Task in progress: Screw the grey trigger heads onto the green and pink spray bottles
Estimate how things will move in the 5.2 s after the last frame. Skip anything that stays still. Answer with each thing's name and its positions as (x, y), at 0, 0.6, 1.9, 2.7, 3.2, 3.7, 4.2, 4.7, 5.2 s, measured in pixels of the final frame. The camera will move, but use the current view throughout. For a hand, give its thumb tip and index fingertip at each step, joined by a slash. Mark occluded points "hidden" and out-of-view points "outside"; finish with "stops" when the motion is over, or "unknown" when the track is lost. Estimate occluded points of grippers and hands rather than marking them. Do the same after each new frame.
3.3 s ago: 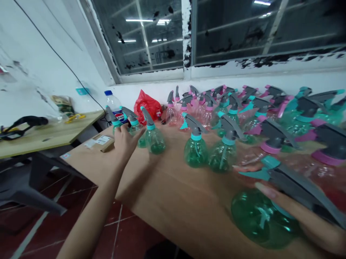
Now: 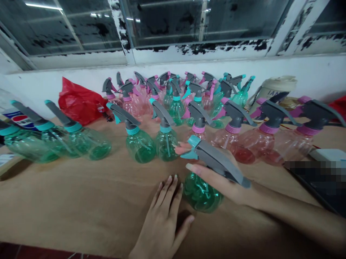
green spray bottle with grey trigger: (204, 183) (204, 181) (208, 172) (209, 175) (210, 176) (210, 175) (210, 173) (213, 173) (211, 175)
right hand: (188, 169)/(179, 153) (190, 167)/(191, 169) (190, 166)/(184, 158) (189, 166)/(182, 156) (190, 166)/(182, 157) (189, 166)/(188, 167) (189, 167)/(187, 162) (188, 163)/(187, 157) (189, 163)/(190, 166)

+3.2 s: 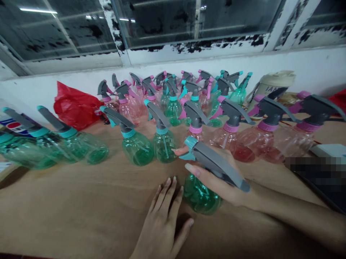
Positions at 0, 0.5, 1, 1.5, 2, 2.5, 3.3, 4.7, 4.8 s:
green spray bottle with grey trigger: (204, 184) (204, 183) (204, 183) (205, 180) (204, 181) (204, 181) (200, 188) (105, 155) (106, 152)
green spray bottle with grey trigger: (135, 143) (135, 143) (135, 143) (135, 143) (135, 143) (135, 143) (135, 143) (124, 152) (129, 150)
left hand: (186, 217)/(184, 187) (186, 216)/(183, 188) (187, 217)/(183, 189) (187, 216)/(182, 189) (186, 216)/(184, 188) (186, 216)/(184, 188) (190, 223)/(180, 185) (112, 169)/(94, 150) (115, 165)/(96, 147)
right hand: (187, 170)/(179, 160) (186, 170)/(185, 171) (186, 171)/(183, 165) (185, 167)/(184, 160) (186, 166)/(188, 169) (186, 168)/(179, 153) (182, 185)/(175, 156) (101, 124)/(124, 117) (110, 125)/(128, 123)

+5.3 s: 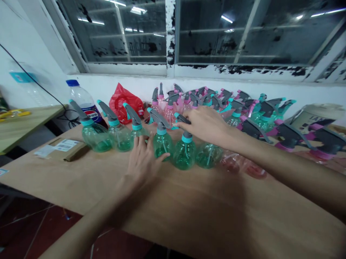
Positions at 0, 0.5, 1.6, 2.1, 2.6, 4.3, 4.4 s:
green spray bottle with grey trigger: (185, 148) (202, 185) (248, 205) (257, 204) (268, 203) (272, 201) (272, 201)
left hand: (169, 152)/(156, 132) (205, 208)/(189, 171) (263, 242)/(239, 191) (240, 234)/(232, 184) (226, 223)/(219, 183) (227, 219)/(222, 183) (227, 219)/(223, 183)
right hand: (178, 123)/(188, 126) (194, 154)/(201, 154) unknown

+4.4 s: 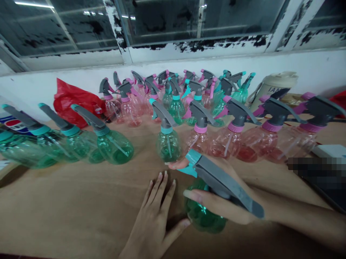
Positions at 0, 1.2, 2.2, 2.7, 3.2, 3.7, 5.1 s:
green spray bottle with grey trigger: (209, 199) (206, 186) stops
right hand: (189, 196)/(174, 170) (186, 178)/(176, 153) (187, 176)/(178, 160) (187, 182)/(181, 170) (189, 177)/(179, 157) (187, 177)/(178, 156) (187, 179)/(181, 161)

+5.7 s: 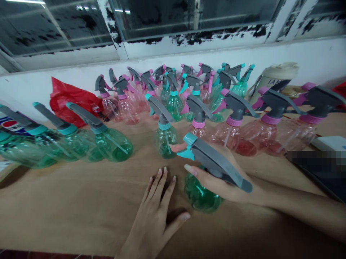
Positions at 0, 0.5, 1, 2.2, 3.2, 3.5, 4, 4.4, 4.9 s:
green spray bottle with grey trigger: (205, 181) (209, 182) (206, 184) (160, 178) (135, 144) (136, 141) (137, 138) stops
green spray bottle with grey trigger: (166, 136) (166, 136) (166, 136) (166, 136) (163, 140) (163, 139) (163, 151) (181, 188) (232, 209)
left hand: (183, 210)/(176, 178) (184, 211)/(176, 179) (184, 211)/(176, 179) (163, 202)/(148, 172) (140, 156)/(125, 138) (138, 153)/(127, 135) (135, 154)/(125, 136) (188, 206)/(170, 166) (212, 215)/(190, 172)
right hand: (188, 171)/(175, 154) (187, 170)/(187, 169) (189, 200)/(180, 149) (154, 187)/(163, 171) (157, 139)/(174, 118) (157, 135)/(168, 126) (161, 146)/(166, 135) (183, 190)/(188, 171) (200, 179)/(190, 158)

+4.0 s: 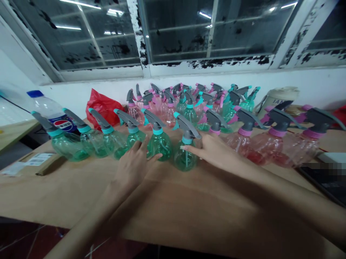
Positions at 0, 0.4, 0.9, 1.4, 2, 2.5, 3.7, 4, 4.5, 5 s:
green spray bottle with grey trigger: (186, 150) (203, 177) (244, 184) (235, 173) (233, 169) stops
left hand: (159, 153)/(151, 137) (207, 198)/(191, 164) (228, 210)/(209, 169) (202, 204)/(194, 173) (201, 202)/(196, 175) stops
right hand: (184, 146)/(186, 138) (206, 180)/(208, 167) (223, 168)/(213, 154) (217, 158)/(206, 150) (215, 157)/(209, 154) (216, 160)/(206, 146) (216, 157)/(218, 159) (216, 159)/(210, 150) (215, 160)/(207, 148) (215, 159)/(207, 147)

